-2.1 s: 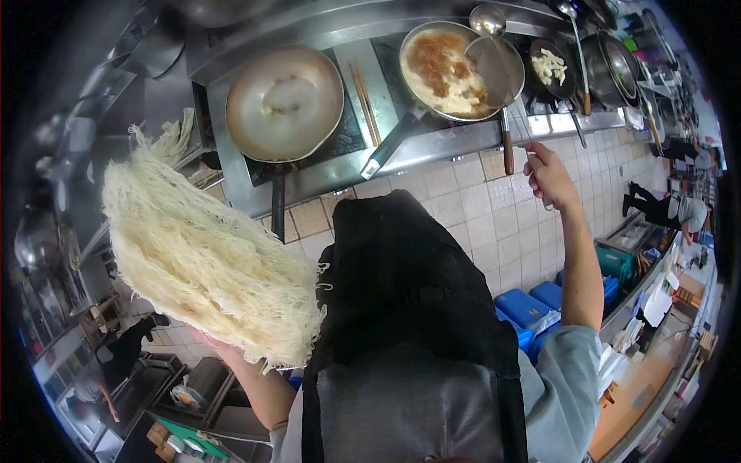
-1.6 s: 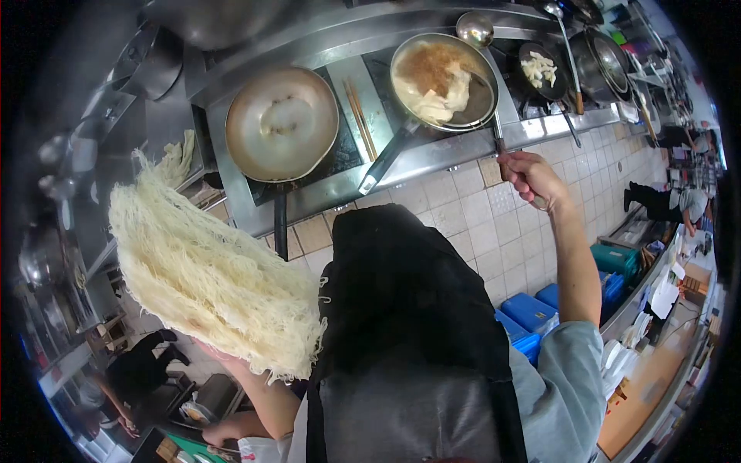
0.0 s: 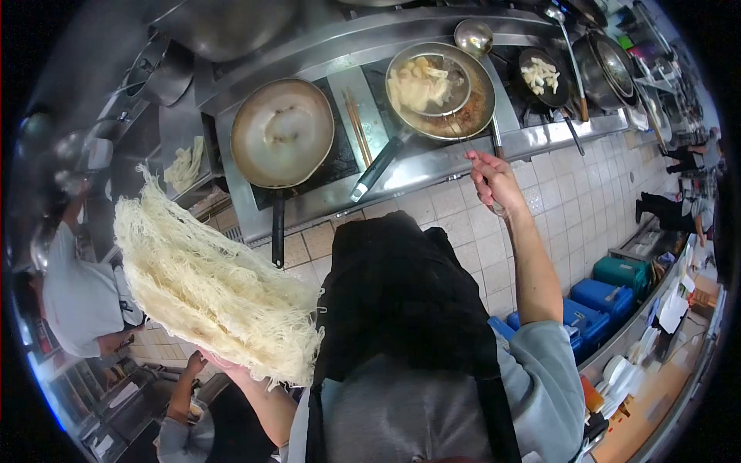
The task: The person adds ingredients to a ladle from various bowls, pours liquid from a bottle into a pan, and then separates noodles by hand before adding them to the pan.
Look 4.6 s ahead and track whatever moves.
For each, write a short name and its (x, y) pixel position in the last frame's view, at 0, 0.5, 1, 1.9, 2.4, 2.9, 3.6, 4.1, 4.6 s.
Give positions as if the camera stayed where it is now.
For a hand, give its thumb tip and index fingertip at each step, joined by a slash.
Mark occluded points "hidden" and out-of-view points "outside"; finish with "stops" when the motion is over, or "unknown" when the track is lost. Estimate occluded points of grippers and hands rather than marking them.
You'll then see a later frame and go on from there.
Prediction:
bundle of dried rice noodles: (215, 287) (219, 285) (216, 293) (215, 287) (210, 284) (196, 286) stops
wire mesh strainer with handle: (438, 84) (467, 90) (438, 101) (450, 92) (460, 94) (342, 87) (278, 124) (276, 131) (319, 60)
batch of pale sliced food pieces: (419, 86) (464, 97) (429, 100) (444, 89) (455, 91) (348, 88) (283, 137) stops
left hand: (215, 333)/(196, 314) (223, 340)/(196, 311) (235, 335)/(193, 323) (216, 338)/(192, 308) (187, 329)/(193, 292) (168, 326)/(179, 290) (175, 325)/(182, 292) (172, 330)/(180, 294) (181, 334)/(188, 299)
right hand: (477, 157)/(467, 153) (524, 168)/(517, 160) (482, 161)/(475, 161) (475, 180)/(466, 173) (476, 182)/(470, 174) (408, 181)/(402, 173) (361, 180)/(352, 163) (367, 182)/(354, 163) (404, 163)/(400, 149)

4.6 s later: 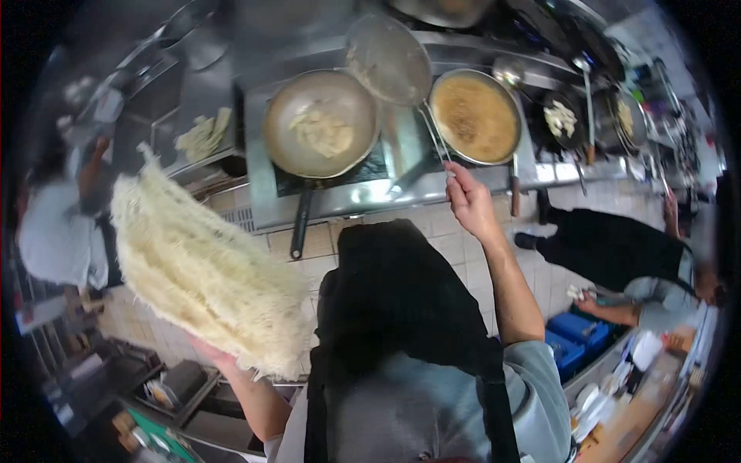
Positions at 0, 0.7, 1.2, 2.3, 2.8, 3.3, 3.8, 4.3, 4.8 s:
bundle of dried rice noodles: (208, 273) (224, 264) (227, 274) (208, 276) (208, 279) (216, 292) (230, 294) (228, 301) (235, 309)
wire mesh strainer with handle: (389, 61) (505, 121) (478, 115) (324, 104) (185, 101) (189, 139) (192, 30) stops
left hand: (182, 322)/(195, 283) (234, 314)/(189, 292) (238, 320)/(194, 296) (182, 320)/(190, 286) (193, 316)/(202, 292) (207, 333)/(209, 305) (220, 332)/(224, 310) (218, 335)/(221, 315) (226, 344)/(230, 325)
right hand: (450, 179)/(447, 165) (509, 194)/(505, 186) (493, 192)/(486, 185) (403, 172)/(398, 157) (238, 116)/(234, 104) (245, 121)/(228, 115) (220, 40)/(228, 20) (214, 13)/outside (205, 16)/(208, 8)

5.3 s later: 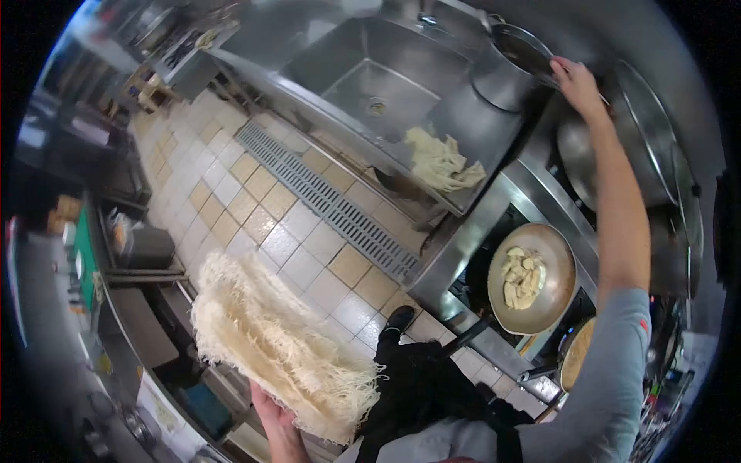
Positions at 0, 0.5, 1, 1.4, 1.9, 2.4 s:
bundle of dried rice noodles: (281, 345) (284, 341) (368, 286) (560, 391) (570, 426) (577, 396)
left hand: (249, 371)/(263, 350) (247, 364)/(266, 341) (299, 300)/(326, 290) (540, 389)/(547, 368) (576, 422)/(575, 411) (588, 387)/(576, 382)
right hand: (552, 61)/(554, 56) (556, 94)/(556, 71) (612, 314)/(615, 284) (567, 452)/(554, 411) (559, 461)/(570, 437) (583, 422)/(581, 411)

